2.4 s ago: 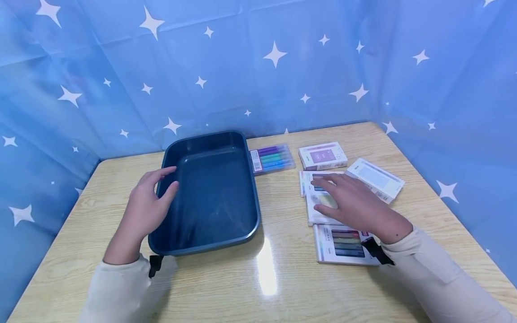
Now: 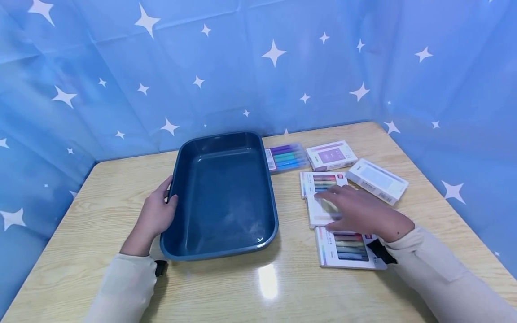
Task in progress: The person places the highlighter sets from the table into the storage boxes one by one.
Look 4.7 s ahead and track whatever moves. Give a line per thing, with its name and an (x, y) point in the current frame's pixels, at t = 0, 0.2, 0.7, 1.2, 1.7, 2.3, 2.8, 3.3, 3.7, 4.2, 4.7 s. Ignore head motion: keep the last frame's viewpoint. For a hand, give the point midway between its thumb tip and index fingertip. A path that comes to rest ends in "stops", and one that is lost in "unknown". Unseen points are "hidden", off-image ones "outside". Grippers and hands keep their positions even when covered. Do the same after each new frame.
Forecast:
dark blue plastic storage tray: (221, 194) (222, 194) (232, 195) stops
white and pale yellow highlighter box: (332, 209) (332, 209) (332, 209) (332, 209) (332, 209) (332, 207) (331, 205) (324, 195) (319, 194) (307, 195) (302, 200)
left hand: (180, 184) (180, 183) (190, 185) stops
right hand: (328, 214) (327, 214) (327, 214) (326, 214) (326, 214) (326, 213) (325, 208) (318, 194) (313, 193) (304, 195) (300, 203)

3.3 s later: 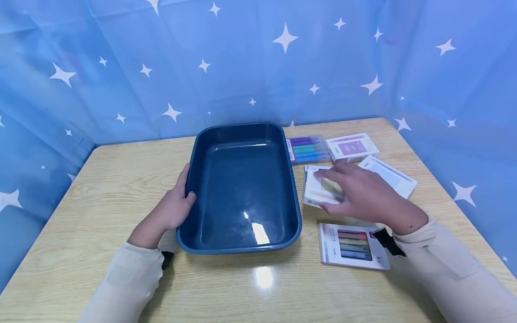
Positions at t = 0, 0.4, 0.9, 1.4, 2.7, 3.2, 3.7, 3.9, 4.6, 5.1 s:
white and pale yellow highlighter box: (331, 192) (327, 190) (315, 191) (309, 196) (308, 196) stops
right hand: (325, 191) (321, 189) (312, 191) (307, 199) (303, 201) (302, 201) (303, 203) stops

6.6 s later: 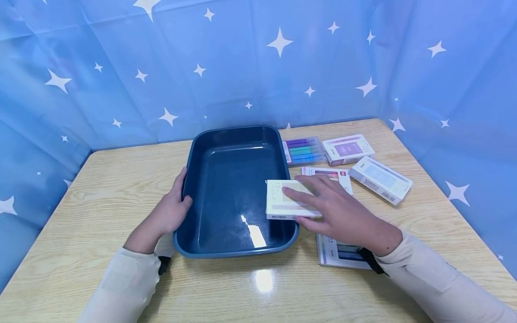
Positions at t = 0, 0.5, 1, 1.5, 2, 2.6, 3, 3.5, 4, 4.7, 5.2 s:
white and pale yellow highlighter box: (296, 199) (295, 200) (293, 201) (293, 201) (292, 201) (291, 203) (290, 203) (290, 203) (289, 203) (285, 203) (279, 205)
right hand: (297, 206) (297, 206) (297, 207) (296, 208) (295, 208) (294, 210) (294, 211) (294, 211) (293, 211) (288, 210) (283, 212)

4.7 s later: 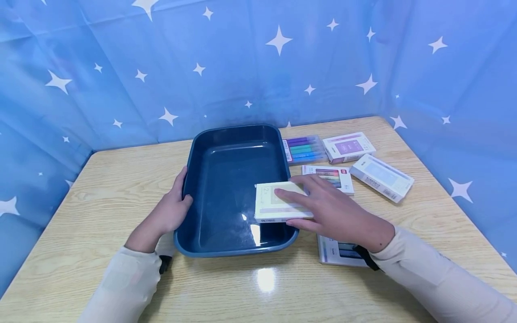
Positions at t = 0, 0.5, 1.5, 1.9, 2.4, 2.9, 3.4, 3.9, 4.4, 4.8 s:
white and pale yellow highlighter box: (285, 202) (279, 204) (268, 208) (267, 208) (265, 210) (265, 211) (264, 213) (264, 213) stops
right hand: (288, 209) (283, 211) (270, 214) (268, 214) (267, 216) (267, 219) (266, 221) stops

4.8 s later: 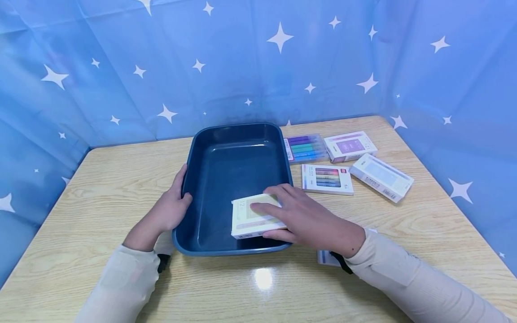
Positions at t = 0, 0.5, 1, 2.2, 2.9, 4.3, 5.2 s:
white and pale yellow highlighter box: (261, 215) (260, 216) (261, 221) (259, 222) (258, 224) stops
right hand: (263, 222) (262, 223) (262, 227) (266, 229) (267, 232) (268, 231) (278, 205)

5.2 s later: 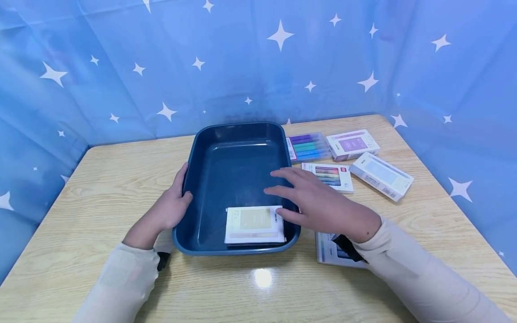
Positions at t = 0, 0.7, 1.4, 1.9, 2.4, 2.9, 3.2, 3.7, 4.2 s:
right hand: (278, 204) (296, 182) (308, 176) (317, 181) (323, 182) (323, 183) (322, 183) stops

